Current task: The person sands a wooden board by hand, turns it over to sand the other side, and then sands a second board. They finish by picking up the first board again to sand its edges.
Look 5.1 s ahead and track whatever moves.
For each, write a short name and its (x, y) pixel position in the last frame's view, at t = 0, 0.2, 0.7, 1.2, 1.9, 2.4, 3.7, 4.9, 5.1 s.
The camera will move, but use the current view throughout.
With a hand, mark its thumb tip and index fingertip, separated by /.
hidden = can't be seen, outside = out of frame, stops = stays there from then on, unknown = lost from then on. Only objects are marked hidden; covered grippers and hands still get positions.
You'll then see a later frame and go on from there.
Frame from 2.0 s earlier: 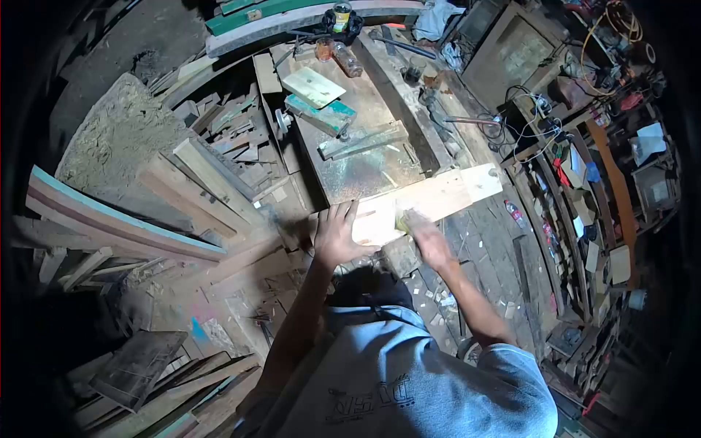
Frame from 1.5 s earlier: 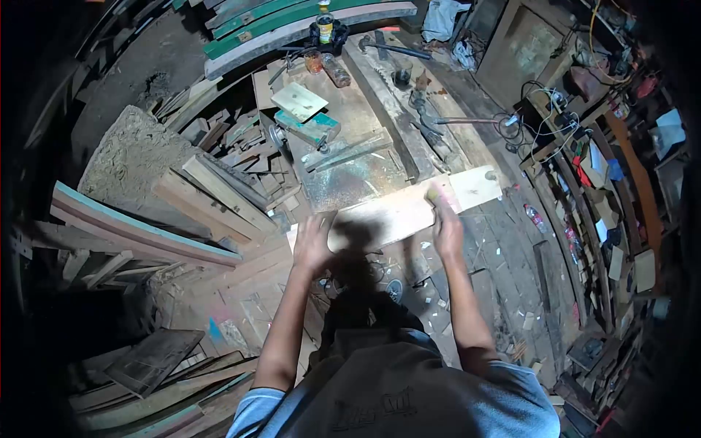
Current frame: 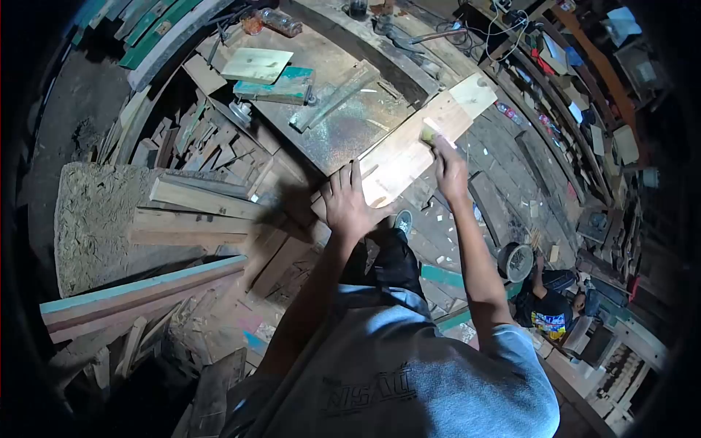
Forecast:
short pale pinkish wooden board: (399, 159) (403, 154) (404, 159) (405, 152) (415, 148) (411, 148) (401, 155) stops
folded piece of sandpaper: (434, 135) (391, 178) (431, 132) (433, 141) (433, 133) (389, 197) (452, 112) (450, 115) (425, 136)
left hand: (386, 206)/(354, 160) (388, 207)/(355, 161) (397, 204)/(374, 168) (383, 201)/(359, 164) (393, 202)/(367, 157) (392, 203)/(359, 160) stops
right hand: (436, 153)/(432, 140) (409, 189)/(397, 179) (435, 153)/(430, 140) (433, 162)/(429, 148) (427, 155)/(433, 134) (407, 193)/(398, 183) (460, 131)/(453, 120) (459, 131)/(453, 118) (437, 153)/(433, 139)

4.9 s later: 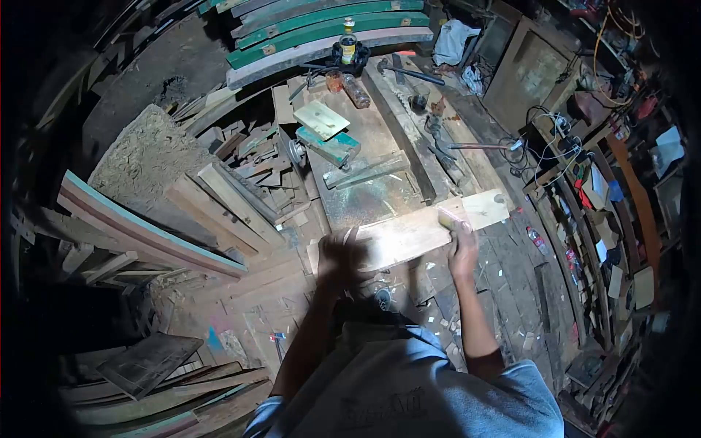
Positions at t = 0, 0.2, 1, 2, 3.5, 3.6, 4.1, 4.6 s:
folded piece of sandpaper: (451, 219) (421, 229) (433, 226) (456, 214) (448, 215) (434, 221) (395, 256) (421, 241)
left hand: (372, 273)/(355, 228) (372, 273)/(356, 228) (381, 269)/(363, 225) (394, 265)/(374, 223) (393, 266)/(373, 224) (395, 264)/(375, 222) (384, 253)/(374, 223) (390, 259)/(374, 224)
right hand: (455, 236)/(453, 222) (426, 247)/(428, 234) (436, 247)/(434, 234) (460, 231)/(460, 220) (447, 234)/(449, 224) (439, 239)/(442, 227) (412, 266)/(406, 259) (436, 255)/(429, 246)

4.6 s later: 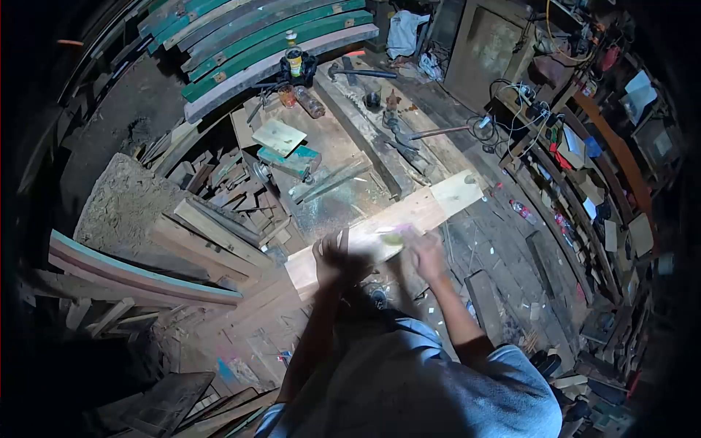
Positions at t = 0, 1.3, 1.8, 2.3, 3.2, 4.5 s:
short pale pinkish wooden board: (370, 239) (357, 242) (346, 246) stops
folded piece of sandpaper: (395, 238) (411, 243) (426, 256) (412, 239) (354, 228) (404, 191)
left hand: (367, 261)/(344, 230) (338, 268)/(316, 236) (320, 268)/(301, 252) (330, 265)/(321, 246) (337, 252)/(333, 247) (320, 269)/(307, 262)
right hand: (414, 249)/(405, 241) (420, 251)/(417, 253) (434, 267)/(427, 258) (421, 245)/(417, 238) (364, 250)/(353, 230) (406, 206)/(405, 195)

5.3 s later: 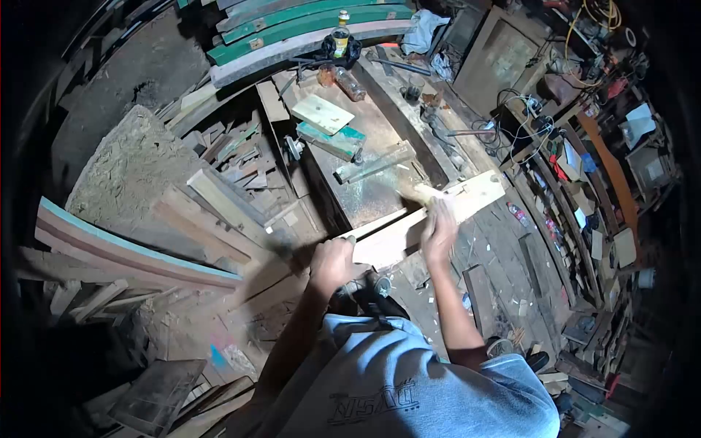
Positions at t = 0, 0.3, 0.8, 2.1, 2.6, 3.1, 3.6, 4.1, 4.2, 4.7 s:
short pale pinkish wooden board: (381, 237) (382, 236) (381, 238) (382, 238) (379, 233) (391, 225) stops
folded piece of sandpaper: (426, 195) (438, 192) (380, 230) (386, 220) (433, 197) (445, 184) (399, 224) (437, 195) (466, 178) (424, 199)
left hand: (364, 261)/(347, 249) (357, 255)/(348, 248) (354, 256)/(348, 251) (356, 255)/(349, 250) (360, 257)/(346, 246) (380, 240)/(367, 237) (380, 238)/(366, 240) (380, 241)/(371, 236) stops
right hand: (420, 221)/(416, 214) (442, 207)/(440, 199) (391, 246)/(385, 237) (398, 233)/(393, 226) (440, 212)/(433, 203) (448, 196)/(443, 190) (409, 237)/(400, 231) (446, 203)/(438, 197) (460, 189)/(453, 183) (432, 212)/(429, 206)

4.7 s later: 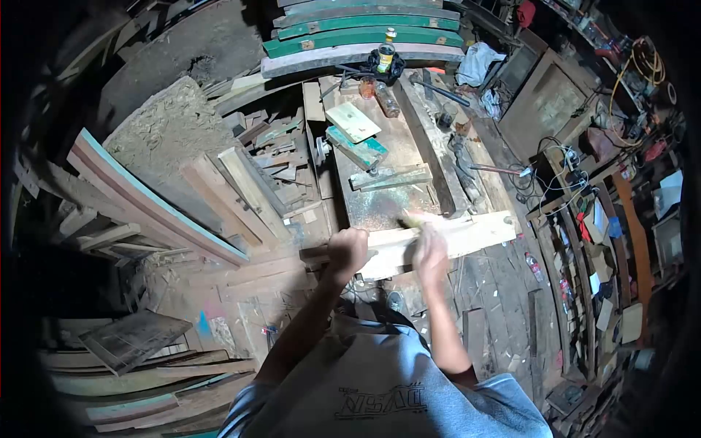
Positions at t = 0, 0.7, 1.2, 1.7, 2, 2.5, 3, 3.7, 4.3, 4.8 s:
folded piece of sandpaper: (422, 220) (450, 211) (403, 235) (416, 226) (396, 237) (423, 228) (471, 212) (481, 234) (409, 254) (368, 272)
left hand: (375, 251)/(362, 240) (376, 252)/(362, 239) (375, 254)/(365, 240) (375, 251)/(364, 241) (376, 250)/(362, 241) (376, 250)/(361, 245) (374, 253)/(362, 244) (385, 253)/(370, 236) (409, 251)/(408, 249) (352, 267)/(359, 258)
right hand: (427, 235)/(425, 228) (447, 225)/(447, 217) (407, 248)/(403, 241) (418, 239)/(415, 233) (405, 252)/(398, 244) (427, 242)/(425, 234) (469, 219)/(467, 215) (490, 239)/(486, 235) (430, 239)/(426, 234) (423, 241)/(423, 225)

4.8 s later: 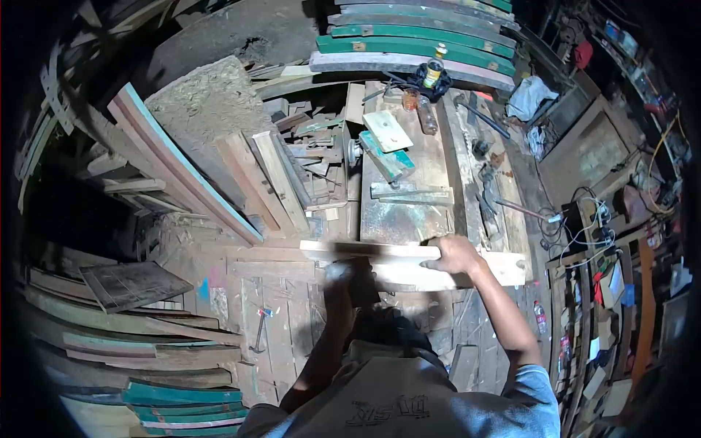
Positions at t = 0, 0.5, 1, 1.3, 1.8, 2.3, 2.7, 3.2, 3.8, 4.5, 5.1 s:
short pale pinkish wooden board: (386, 253) (394, 251) (404, 249) (402, 256) (394, 254) (397, 253) stops
folded piece of sandpaper: (360, 281) (355, 237) (401, 243) (402, 248) (330, 258) (363, 240) (353, 260) (344, 254) (410, 249) (341, 248) (368, 254)
left hand: (346, 272)/(355, 266) (364, 251)/(357, 236) (407, 262)/(398, 246) (418, 257)/(407, 240) (349, 257)/(338, 241) (372, 242)/(361, 231) (369, 260)/(359, 246) (360, 250)/(349, 237) (421, 256)/(415, 242) (358, 248)/(352, 237) (381, 251)/(372, 239)
right hand: (425, 265)/(431, 249) (425, 264)/(428, 246) (434, 259)/(430, 246) (430, 265)/(430, 254) (424, 267)/(428, 252) (427, 266)/(433, 254) (427, 265)/(432, 254) (428, 265)/(435, 255) (427, 265)/(435, 255) (426, 266)/(433, 253) (435, 261)/(412, 251)

